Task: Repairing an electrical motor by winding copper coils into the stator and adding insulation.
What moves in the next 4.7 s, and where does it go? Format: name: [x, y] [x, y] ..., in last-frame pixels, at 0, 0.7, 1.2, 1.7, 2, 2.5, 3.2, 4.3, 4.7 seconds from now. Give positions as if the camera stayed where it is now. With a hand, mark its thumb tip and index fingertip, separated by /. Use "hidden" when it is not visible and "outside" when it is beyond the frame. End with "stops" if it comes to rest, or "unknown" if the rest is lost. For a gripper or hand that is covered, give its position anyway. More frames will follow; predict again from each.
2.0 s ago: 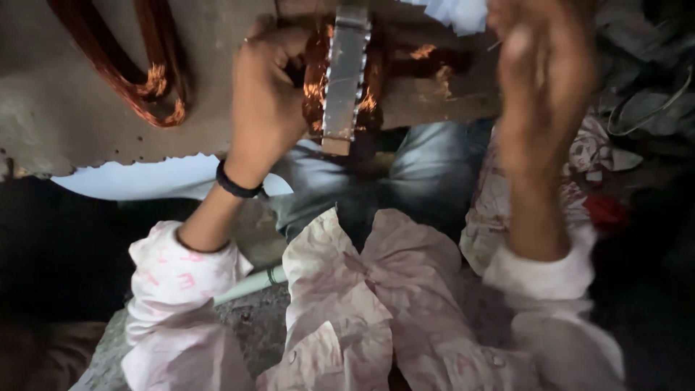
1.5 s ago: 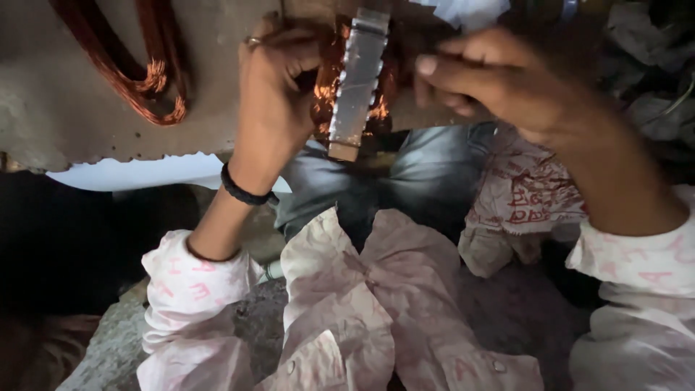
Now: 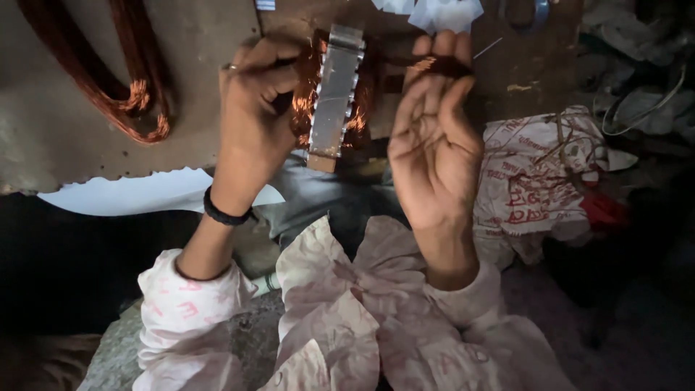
metal stator with copper windings: [336, 98] [342, 101] [343, 98] [329, 99] [332, 101] [324, 112] [316, 108] [356, 101] [354, 111]
left hand: [319, 101]/[318, 81] [323, 90]/[320, 67] [337, 119]/[338, 108] [309, 118]/[323, 111] [290, 99]/[277, 92] [286, 120]/[285, 125] [312, 105]/[311, 82] [326, 100]/[329, 90] [295, 121]/[318, 107]
right hand: [470, 89]/[459, 45] [389, 131]/[376, 120] [383, 147]/[402, 140] [402, 111]/[385, 96] [394, 108]/[383, 93] [385, 117]/[386, 107] [372, 119]/[379, 111] [397, 114]/[402, 108] [396, 129]/[400, 123]

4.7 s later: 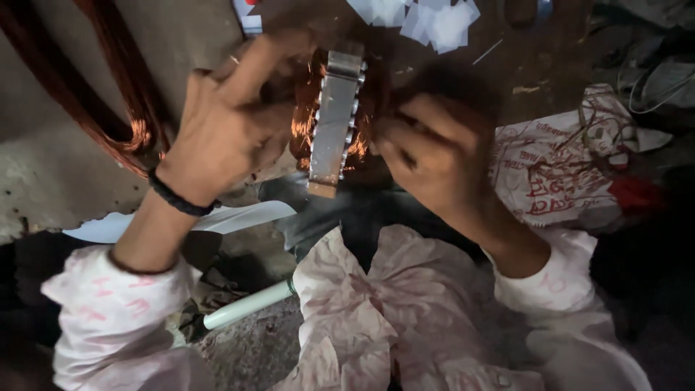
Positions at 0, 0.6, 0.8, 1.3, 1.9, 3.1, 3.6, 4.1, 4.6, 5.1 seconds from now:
metal stator with copper windings: [336, 119] [338, 127] [336, 132] [337, 130] [334, 134] [331, 120] [323, 109] [326, 95] stops
small white insulation paper piece: hidden hidden hidden hidden hidden hidden hidden [413, 98] [425, 113] [432, 127]
left hand: [280, 135]/[299, 120] [291, 107]/[287, 114] [287, 120]/[303, 110] [273, 159]/[267, 144] [284, 147]/[289, 122] [277, 127]/[291, 80] [322, 166]/[268, 137] [315, 160]/[284, 121] [317, 161]/[287, 110] [311, 143]/[288, 105]
right hand: [381, 134]/[383, 128] [376, 137]/[385, 133] [385, 137]/[384, 127] [377, 133]/[383, 128] [378, 141]/[381, 131] [376, 144]/[381, 136] [423, 87]/[417, 45] [423, 127]/[409, 111] [429, 127]/[416, 116] [443, 113]/[431, 106]

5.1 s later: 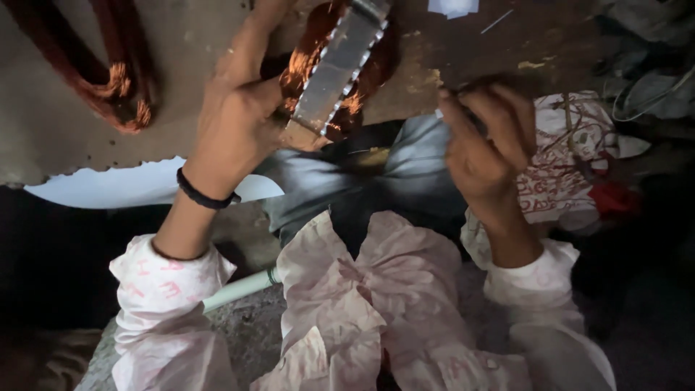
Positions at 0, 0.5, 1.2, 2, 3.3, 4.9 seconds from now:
metal stator with copper windings: [337, 72] [334, 75] [338, 78] [348, 79] [345, 84] [371, 56]
left hand: [316, 119]/[297, 76] [327, 137]/[308, 77] [323, 136]/[303, 82] [335, 137]/[316, 90] [325, 150]/[309, 100] [430, 74]/[375, 28]
right hand: [453, 100]/[443, 91] [376, 112]/[374, 99] [376, 100]/[381, 100] [387, 106]/[393, 96] [379, 103]/[386, 107] [365, 185]/[356, 123]

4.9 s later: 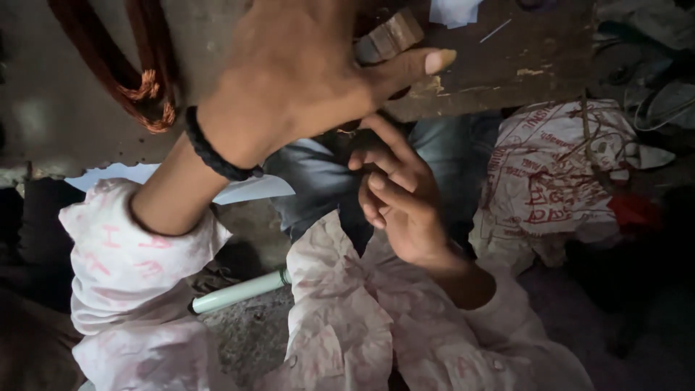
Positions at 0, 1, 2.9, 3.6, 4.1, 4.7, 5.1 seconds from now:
metal stator with copper windings: [380, 49] [388, 52] [359, 79] [350, 81] [372, 87] [379, 91] [371, 88]
left hand: [439, 67]/[386, 22] [429, 65]/[391, 13] [336, 167]/[249, 102] [342, 160]/[310, 12] [350, 148]/[315, 108] [340, 158]/[317, 121] [323, 95]/[332, 73]
right hand: [373, 180]/[367, 118] [396, 118]/[398, 118] [510, 160]/[522, 135] [427, 133]/[423, 118] [422, 104]/[410, 101] [429, 114]/[426, 112] [414, 97]/[418, 68]

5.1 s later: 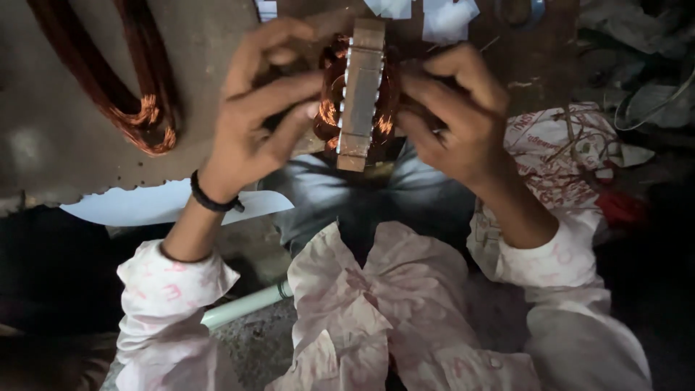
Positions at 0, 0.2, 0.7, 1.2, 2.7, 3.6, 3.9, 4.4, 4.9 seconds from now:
metal stator with copper windings: [361, 96] [359, 97] [363, 106] [362, 107] [351, 103] [350, 109] [341, 112] [342, 119] [339, 123]
left hand: [315, 105]/[323, 84] [332, 109]/[340, 82] [328, 111]/[327, 100] [344, 85]/[356, 77] [338, 121]/[347, 111] [338, 109]/[336, 95] [318, 117]/[317, 97] [305, 125]/[309, 107] [282, 133]/[295, 118]
right hand: [402, 102]/[405, 75] [398, 98]/[400, 77] [409, 113]/[406, 99] [405, 134]/[397, 128] [399, 113]/[388, 101] [391, 114]/[395, 103] [392, 118]/[392, 105] [386, 126]/[385, 116] [383, 126]/[381, 119]

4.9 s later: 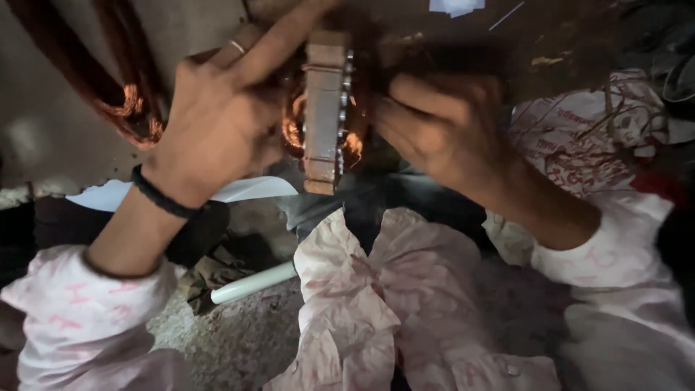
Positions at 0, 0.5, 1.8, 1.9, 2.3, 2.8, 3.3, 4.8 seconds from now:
metal stator with copper windings: [324, 113] [320, 120] [323, 93] [321, 92] [324, 86] [327, 99] [332, 100] [338, 86]
left hand: [267, 126]/[278, 109] [279, 139]/[291, 102] [284, 145]/[260, 115] [273, 139]/[260, 112] [285, 104]/[289, 83] [313, 108]/[303, 78] [310, 106]/[297, 74] [299, 86]/[309, 72]
right hand: [375, 113]/[372, 105] [381, 117]/[383, 107] [390, 89]/[374, 70] [380, 91]/[367, 74] [396, 77]/[371, 66] [380, 99]/[367, 87] [374, 102]/[366, 85] [373, 113]/[380, 98]

